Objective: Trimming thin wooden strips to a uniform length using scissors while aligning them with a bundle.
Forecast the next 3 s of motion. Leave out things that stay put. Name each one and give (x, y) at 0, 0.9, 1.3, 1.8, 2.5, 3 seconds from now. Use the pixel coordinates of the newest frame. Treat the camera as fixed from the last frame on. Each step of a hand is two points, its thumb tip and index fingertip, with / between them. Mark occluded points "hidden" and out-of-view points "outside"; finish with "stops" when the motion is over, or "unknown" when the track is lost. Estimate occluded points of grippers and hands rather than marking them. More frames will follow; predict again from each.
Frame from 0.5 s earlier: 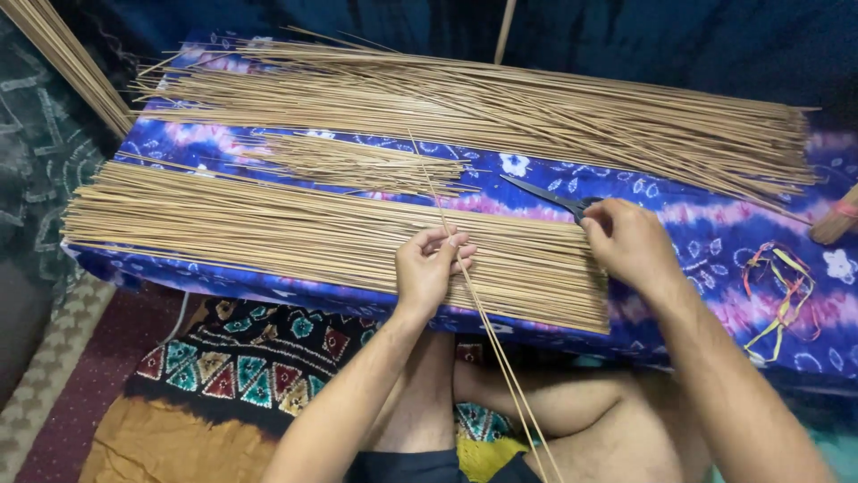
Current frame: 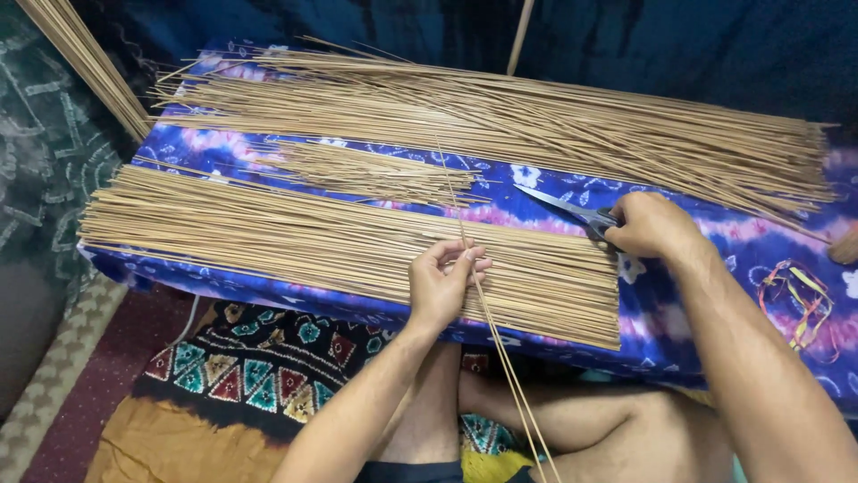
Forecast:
black-handled scissors: (579, 212) (532, 246) (522, 249) (531, 251) (531, 250) (525, 232)
left hand: (471, 251)/(471, 240) (479, 255)/(482, 246) (483, 262)/(489, 252) (487, 267)/(493, 257) (487, 268)/(493, 257) (486, 260)/(488, 250)
right hand: (611, 237)/(617, 231) (534, 288)/(580, 274) (529, 289)/(576, 272) (550, 281)/(585, 272) (554, 250)/(577, 261) (566, 244)/(574, 240)

